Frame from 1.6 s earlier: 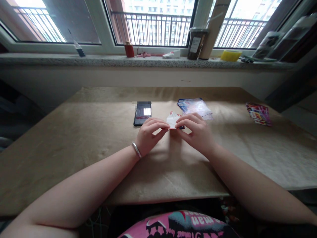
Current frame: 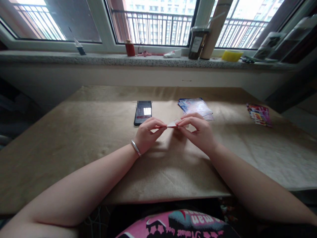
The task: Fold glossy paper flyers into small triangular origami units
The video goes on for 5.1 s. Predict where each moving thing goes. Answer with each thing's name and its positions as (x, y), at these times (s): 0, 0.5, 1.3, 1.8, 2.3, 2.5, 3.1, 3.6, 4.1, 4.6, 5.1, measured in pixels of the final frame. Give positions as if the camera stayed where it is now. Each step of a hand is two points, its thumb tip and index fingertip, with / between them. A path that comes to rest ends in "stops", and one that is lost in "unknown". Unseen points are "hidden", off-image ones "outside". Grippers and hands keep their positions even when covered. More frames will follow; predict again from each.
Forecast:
left hand: (166, 128)/(166, 128) (165, 128)/(165, 130) (171, 134)/(169, 134) (169, 133)/(169, 134) (169, 134)/(167, 137) (169, 135)/(166, 137) (166, 133)/(165, 136) (167, 132)/(165, 134) (163, 127)/(163, 129) (161, 126)/(164, 127) (162, 130)/(166, 128)
right hand: (181, 127)/(179, 129) (180, 128)/(178, 129) (175, 134)/(174, 136) (174, 135)/(173, 135) (175, 134)/(173, 136) (176, 134)/(175, 136) (179, 132)/(178, 134) (180, 131)/(180, 133) (179, 129)/(180, 131) (180, 128)/(179, 128) (178, 130)/(175, 115)

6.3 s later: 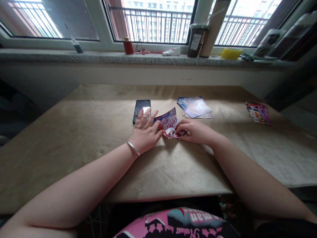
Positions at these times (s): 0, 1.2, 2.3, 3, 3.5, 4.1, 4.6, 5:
left hand: (165, 131)/(160, 123) (169, 143)/(174, 134) (168, 139)/(174, 135) (170, 145)/(174, 137) (171, 146)/(175, 135) (172, 147)/(174, 135) (171, 147)/(173, 135) (169, 144)/(174, 136)
right hand: (179, 138)/(177, 136) (184, 137)/(178, 131) (182, 134)/(179, 133) (178, 130)/(178, 132) (179, 129)/(178, 131) (179, 124)/(178, 125) stops

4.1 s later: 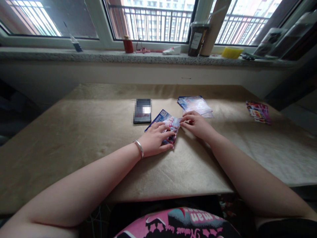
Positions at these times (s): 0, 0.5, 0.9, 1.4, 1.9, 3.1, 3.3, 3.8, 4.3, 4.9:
left hand: (174, 146)/(175, 135) (172, 146)/(175, 134) (171, 144)/(175, 135) (171, 144)/(172, 133) (171, 144)/(172, 131) (168, 146)/(169, 137) (165, 142)/(168, 136) (165, 137)/(173, 118) (165, 136)/(174, 117) (169, 135)/(173, 117)
right hand: (181, 124)/(180, 124) (182, 123)/(181, 124) (181, 122)/(181, 122) (180, 124)/(183, 117) (180, 124)/(185, 125) (179, 133)/(179, 133) (179, 131)/(179, 131) (180, 131)/(179, 131) (179, 128)/(177, 127) (179, 129)/(175, 127)

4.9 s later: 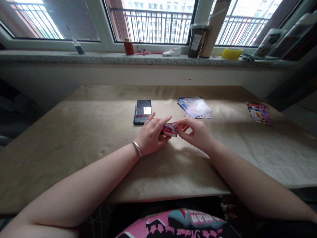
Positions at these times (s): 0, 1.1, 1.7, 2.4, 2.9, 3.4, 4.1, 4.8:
colorful glossy paper flyer: (169, 129) (170, 120) (170, 122) (172, 121) stops
left hand: (168, 136)/(172, 118) (167, 129)/(171, 123) (167, 130)/(169, 128) (168, 129)/(167, 128) (167, 129)/(168, 129) (167, 129)/(166, 129) stops

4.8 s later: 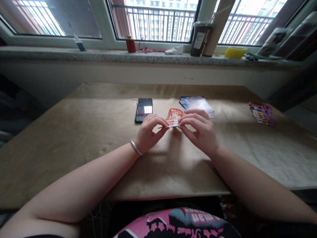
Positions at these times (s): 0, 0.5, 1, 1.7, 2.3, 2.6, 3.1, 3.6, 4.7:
colorful glossy paper flyer: (174, 118) (173, 121) (173, 119) (173, 127) (173, 124) (173, 125) (175, 122) stops
left hand: (170, 128)/(167, 129) (170, 128)/(167, 130) (172, 129)/(171, 129) (171, 128)/(170, 132) (172, 130)/(170, 133) (172, 131)/(171, 134) (169, 130)/(168, 133) (169, 129)/(168, 132) (171, 128)/(167, 129)

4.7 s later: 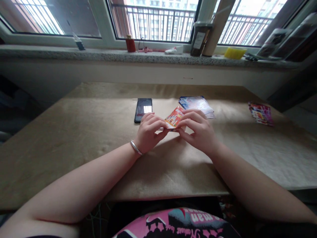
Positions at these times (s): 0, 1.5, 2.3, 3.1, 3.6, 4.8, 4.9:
colorful glossy paper flyer: (174, 120) (173, 117) (170, 123) (170, 128) (170, 130) stops
left hand: (169, 128)/(166, 129) (155, 116)/(158, 115) (162, 127)/(165, 121) (162, 127)/(160, 129) (168, 139)/(168, 140) (168, 146)/(170, 145) (168, 146)/(171, 142)
right hand: (180, 129)/(177, 130) (179, 128)/(179, 131) (178, 126)/(178, 126) (180, 138)/(180, 139) (182, 138)/(180, 140) (185, 138)/(184, 136) (184, 138)/(184, 135)

